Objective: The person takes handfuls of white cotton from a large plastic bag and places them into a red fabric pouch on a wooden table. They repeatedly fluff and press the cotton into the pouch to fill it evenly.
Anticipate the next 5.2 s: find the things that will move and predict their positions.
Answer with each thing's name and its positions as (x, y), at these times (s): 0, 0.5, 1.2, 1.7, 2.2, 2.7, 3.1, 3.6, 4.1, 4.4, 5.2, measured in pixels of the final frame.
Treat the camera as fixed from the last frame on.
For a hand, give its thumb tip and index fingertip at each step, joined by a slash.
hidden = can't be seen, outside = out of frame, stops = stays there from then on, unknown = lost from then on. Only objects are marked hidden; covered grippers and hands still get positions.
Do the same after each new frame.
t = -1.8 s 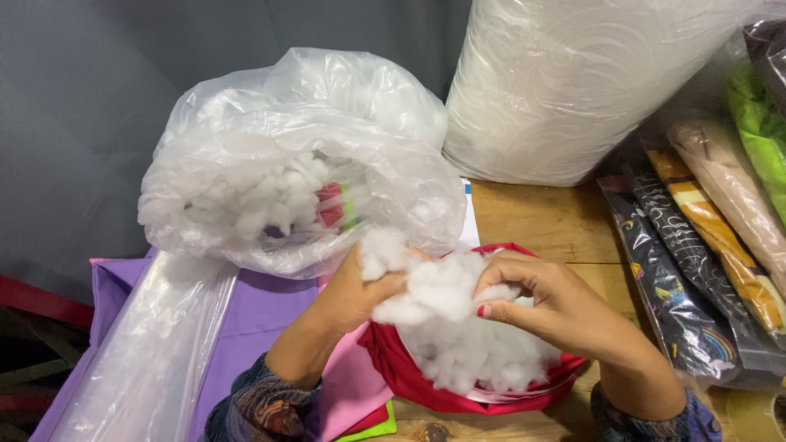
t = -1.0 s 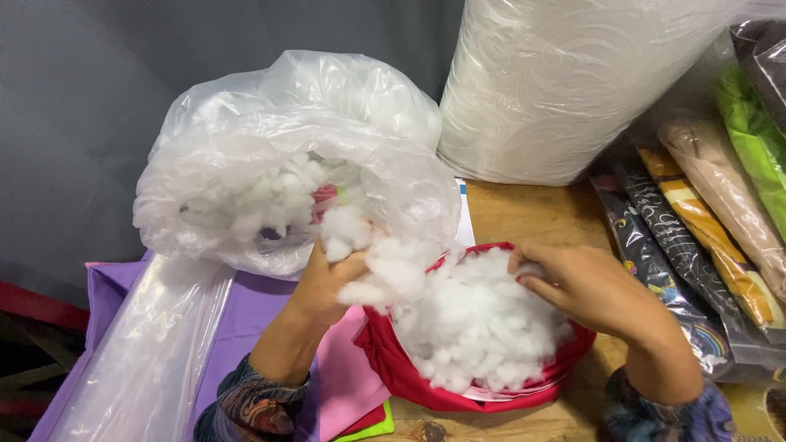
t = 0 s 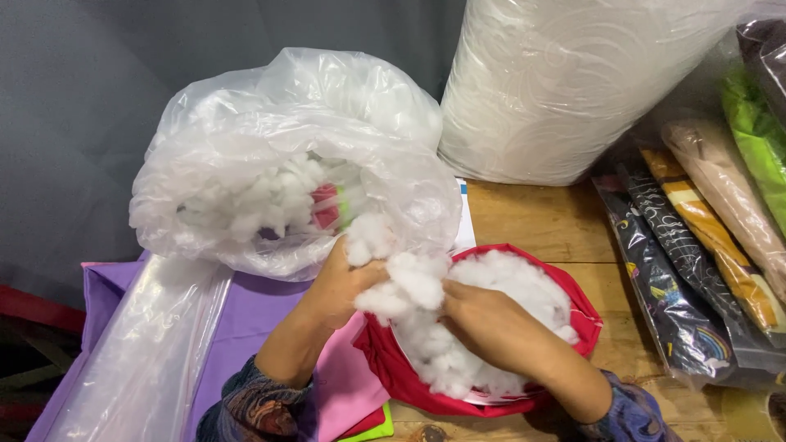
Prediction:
white cotton clump: (395, 276) (414, 284) (441, 295) (422, 284) (398, 281) (404, 287) (415, 296) (397, 279) (426, 306) (389, 278) (388, 280)
left hand: (402, 266)/(401, 248) (421, 291)/(431, 264) (445, 312)/(458, 296) (438, 302)/(434, 277) (417, 295)/(415, 279) (425, 301)/(425, 282) (439, 314)/(434, 287) (416, 294)/(413, 265) (450, 326)/(442, 308) (408, 291)/(404, 281) (404, 291)/(407, 281)
right hand: (445, 319)/(434, 308) (486, 304)/(468, 287) (513, 343)/(497, 301) (470, 350)/(473, 302) (569, 276)/(575, 266) (509, 314)/(502, 284) (528, 322)/(518, 293) (487, 328)/(476, 287) (507, 318)/(502, 305) (573, 287)/(568, 268) (450, 350)/(449, 298)

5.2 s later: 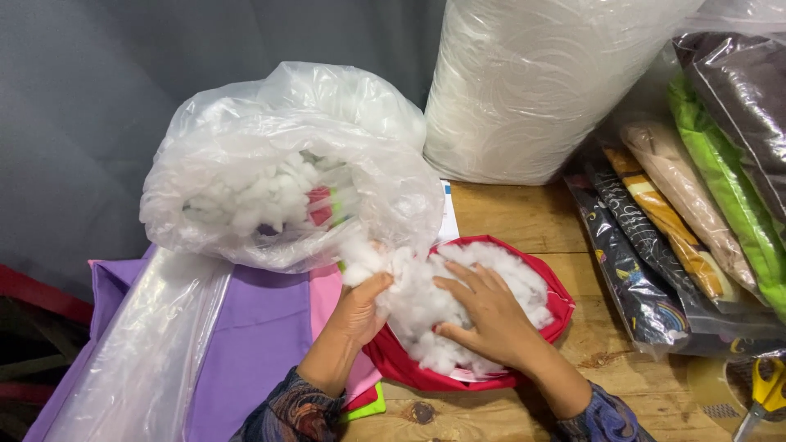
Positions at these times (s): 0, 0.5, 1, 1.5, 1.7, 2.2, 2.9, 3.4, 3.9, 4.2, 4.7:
white cotton clump: (378, 268) (423, 294) (370, 261) (374, 262) (389, 269) (405, 279) (397, 274) (377, 264) (392, 272) (407, 286) (416, 291)
left hand: (394, 277)/(396, 269) (444, 312)/(442, 284) (398, 270)/(394, 259) (398, 274)/(404, 256) (419, 286)/(420, 265) (435, 302)/(427, 271) (421, 288)/(420, 279) (395, 269)/(394, 266) (415, 289)/(422, 281) (425, 304)/(438, 276) (433, 313)/(443, 267)
right hand: (436, 329)/(434, 282) (454, 317)/(449, 291) (546, 271)/(527, 250) (509, 287)/(478, 257) (479, 307)/(475, 277) (488, 296)/(487, 295) (552, 272)/(556, 262) (469, 328)/(460, 305) (487, 303)/(477, 261) (446, 324)/(455, 300) (492, 299)/(495, 281)

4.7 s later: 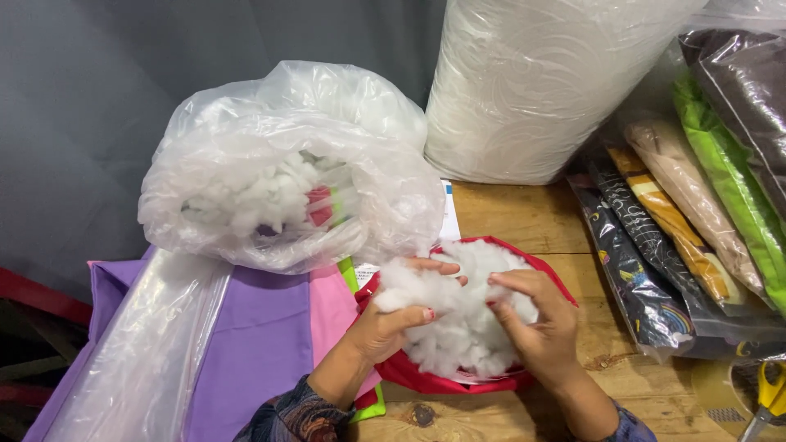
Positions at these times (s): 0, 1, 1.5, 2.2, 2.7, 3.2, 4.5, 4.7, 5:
white cotton clump: (415, 291) (446, 320) (441, 286) (421, 278) (391, 264) (429, 288) (442, 288) (451, 282) (425, 272)
left hand: (433, 314)/(443, 267) (462, 332)/(466, 303) (419, 299)/(441, 275) (408, 296)/(418, 261) (392, 281)/(381, 251) (444, 300)/(435, 279) (430, 296)/(428, 293) (420, 294)/(426, 283) (405, 291)/(403, 259)
right hand: (492, 299)/(495, 281) (466, 321)/(455, 309) (556, 269)/(560, 276) (503, 318)/(496, 273) (431, 323)/(433, 294) (470, 311)/(460, 276) (529, 273)/(536, 264) (574, 258)/(576, 254) (579, 260)/(586, 258)

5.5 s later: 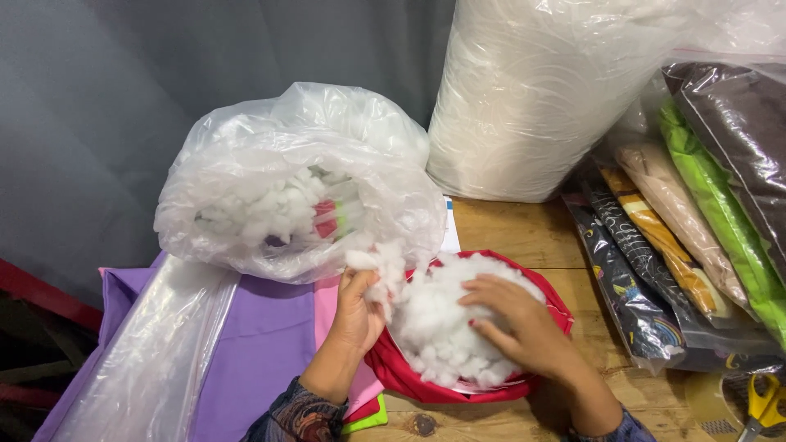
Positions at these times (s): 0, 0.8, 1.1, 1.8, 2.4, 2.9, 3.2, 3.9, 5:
white cotton clump: (378, 270) (447, 309) (450, 302) (405, 276) (430, 278) (444, 299) (460, 300) (460, 300) hidden
left hand: (379, 275)/(362, 275) (454, 325)/(446, 293) (451, 318)/(439, 297) (405, 285)/(400, 253) (424, 291)/(428, 264) (446, 311)/(442, 281) (427, 301)/(426, 272) (444, 312)/(449, 288) (446, 334)/(448, 301)
right hand: (474, 324)/(461, 304) (485, 323)/(466, 309) (503, 316)/(493, 306) (463, 330)/(445, 288) (460, 330)/(455, 284) (466, 313)/(464, 306) (503, 291)/(504, 284) (481, 302)/(487, 287) (460, 344)/(452, 299)

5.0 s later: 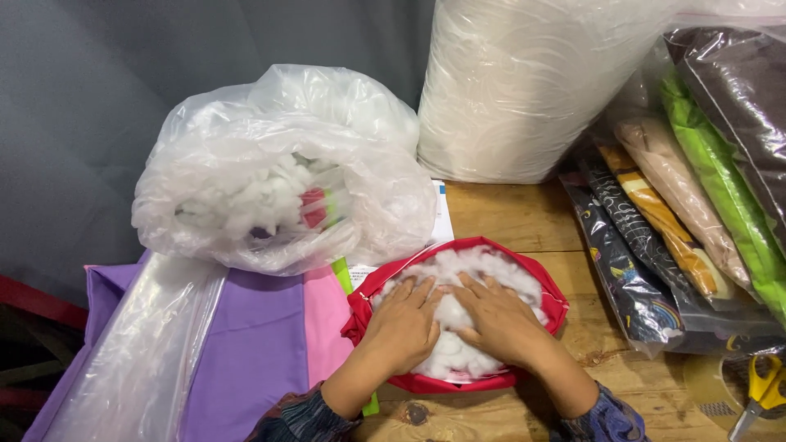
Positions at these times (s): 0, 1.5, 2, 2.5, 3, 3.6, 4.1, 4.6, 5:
left hand: (439, 321)/(440, 288) (432, 291)/(438, 284) (456, 343)/(449, 301) (463, 343)/(450, 294) (495, 328)/(496, 279) (490, 321)/(483, 288) (446, 306)/(451, 277) (433, 319)/(434, 283) (447, 352)/(446, 295)
right hand: (452, 331)/(444, 286) (460, 290)/(455, 276) (467, 350)/(451, 284) (470, 345)/(457, 283) (503, 324)/(483, 303) (547, 260)/(523, 240) (470, 305)/(463, 280) (468, 315)/(463, 275) (462, 342)/(458, 285)

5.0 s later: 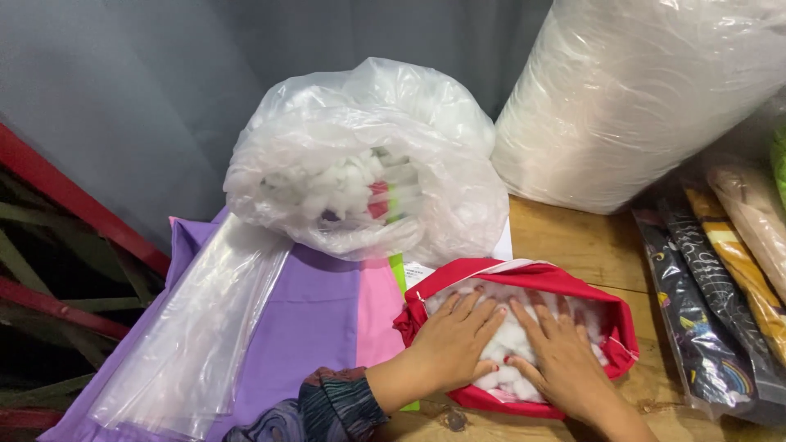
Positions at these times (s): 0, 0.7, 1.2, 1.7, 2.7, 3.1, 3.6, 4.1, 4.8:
white cotton clump: hidden hidden (354, 178) (412, 184) (516, 235) (521, 289) (507, 305) (494, 287) (506, 318)
left hand: (494, 367)/(502, 310) (334, 200)/(323, 177) (348, 181)/(352, 173) (383, 190)/(395, 183) (423, 219)/(418, 164) (546, 318)/(522, 239) (486, 316)/(505, 287) (495, 292)/(488, 272) (485, 323)/(511, 310)
right hand: (508, 360)/(512, 302) (373, 222)/(366, 194) (361, 188)/(353, 179) (397, 196)/(402, 186) (529, 258)/(538, 239) (533, 320)/(529, 274) (532, 336)/(540, 309) (560, 318)/(561, 314) (518, 353)/(510, 297)

